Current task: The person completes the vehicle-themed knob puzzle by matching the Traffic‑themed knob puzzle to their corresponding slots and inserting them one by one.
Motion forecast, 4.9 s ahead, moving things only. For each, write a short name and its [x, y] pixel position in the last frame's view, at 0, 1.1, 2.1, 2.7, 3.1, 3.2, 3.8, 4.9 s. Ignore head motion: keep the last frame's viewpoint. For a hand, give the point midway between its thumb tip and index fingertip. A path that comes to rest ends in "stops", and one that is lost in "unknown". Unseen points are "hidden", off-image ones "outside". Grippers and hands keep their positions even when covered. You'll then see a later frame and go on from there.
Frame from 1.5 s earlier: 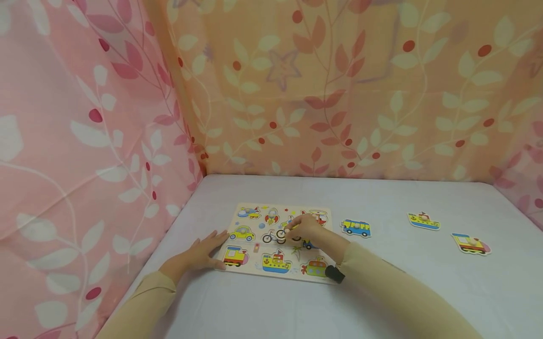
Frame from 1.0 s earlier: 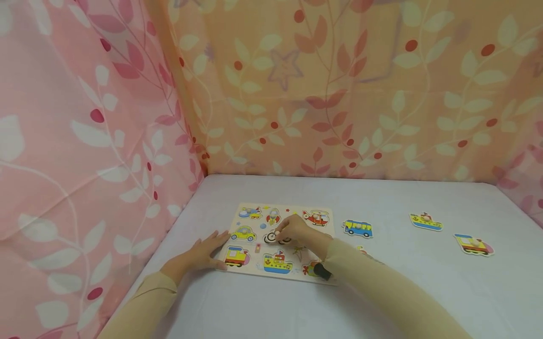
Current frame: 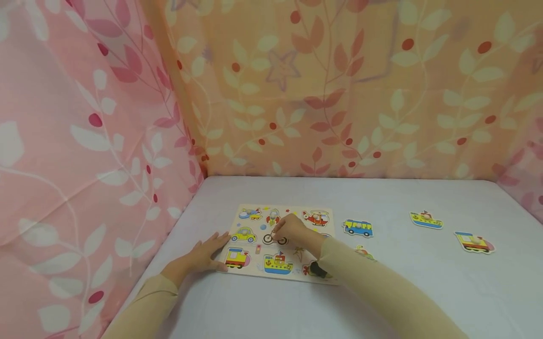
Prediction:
blue bus puzzle piece: [358, 228] [358, 228] [358, 228] [358, 228] [357, 228] [358, 228] [358, 226] [335, 231]
right hand: [272, 237] [303, 224] [353, 223] [359, 227] [359, 229] [359, 230] [358, 228] [335, 233]

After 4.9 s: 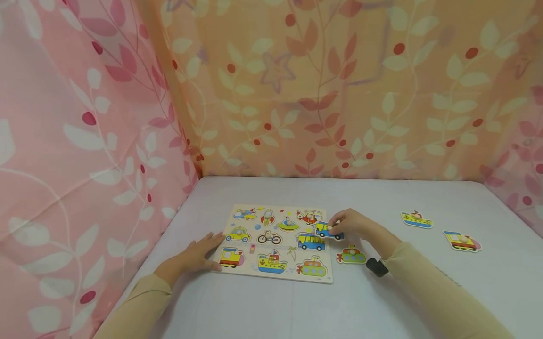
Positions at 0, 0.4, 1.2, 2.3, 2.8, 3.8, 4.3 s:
blue bus puzzle piece: [328, 231] [322, 233] [312, 241] stops
right hand: [328, 232] [321, 235] [311, 240] [326, 234] [358, 228] [420, 232] [433, 235]

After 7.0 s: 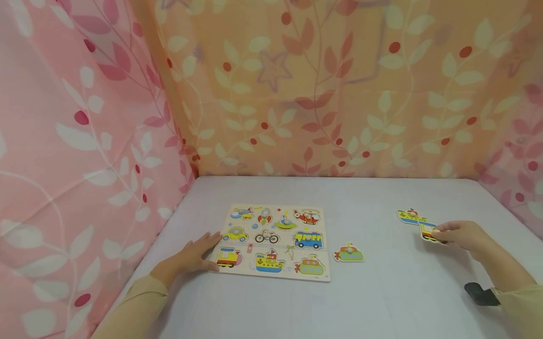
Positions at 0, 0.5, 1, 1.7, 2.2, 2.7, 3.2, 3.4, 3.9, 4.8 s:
yellow and red train puzzle piece: hidden hidden hidden [379, 235] [361, 236] [347, 240] [340, 241] [336, 244] [324, 247] [302, 250]

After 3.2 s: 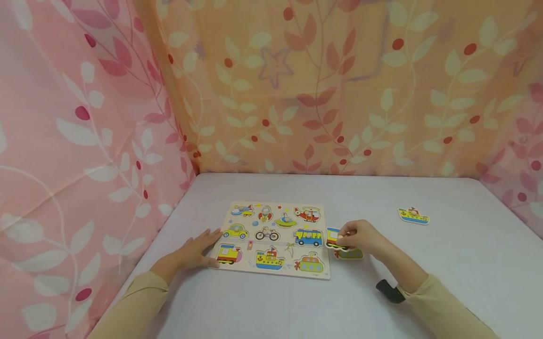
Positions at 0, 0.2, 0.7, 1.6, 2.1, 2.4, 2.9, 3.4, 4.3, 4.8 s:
yellow and red train puzzle piece: [340, 239] [336, 242] [324, 245] [302, 248] [290, 250] [282, 250] [266, 251] [250, 252] [231, 254] [231, 253]
right hand: [337, 243] [333, 245] [321, 249] [300, 252] [287, 254] [279, 254] [263, 254] [247, 254] [229, 256] [235, 254]

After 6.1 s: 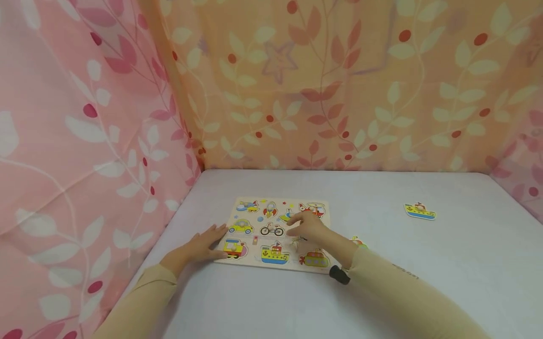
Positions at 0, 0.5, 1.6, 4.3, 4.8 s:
right hand: [285, 231] [329, 218] [386, 210] unknown

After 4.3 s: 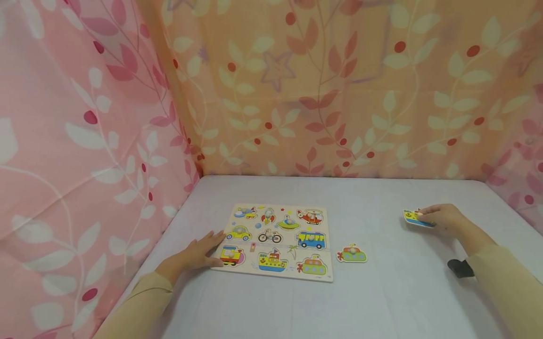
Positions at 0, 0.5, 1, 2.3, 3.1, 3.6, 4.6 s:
yellow and blue ship puzzle piece: hidden hidden [398, 219] [360, 222] [346, 229] [338, 234] [320, 243]

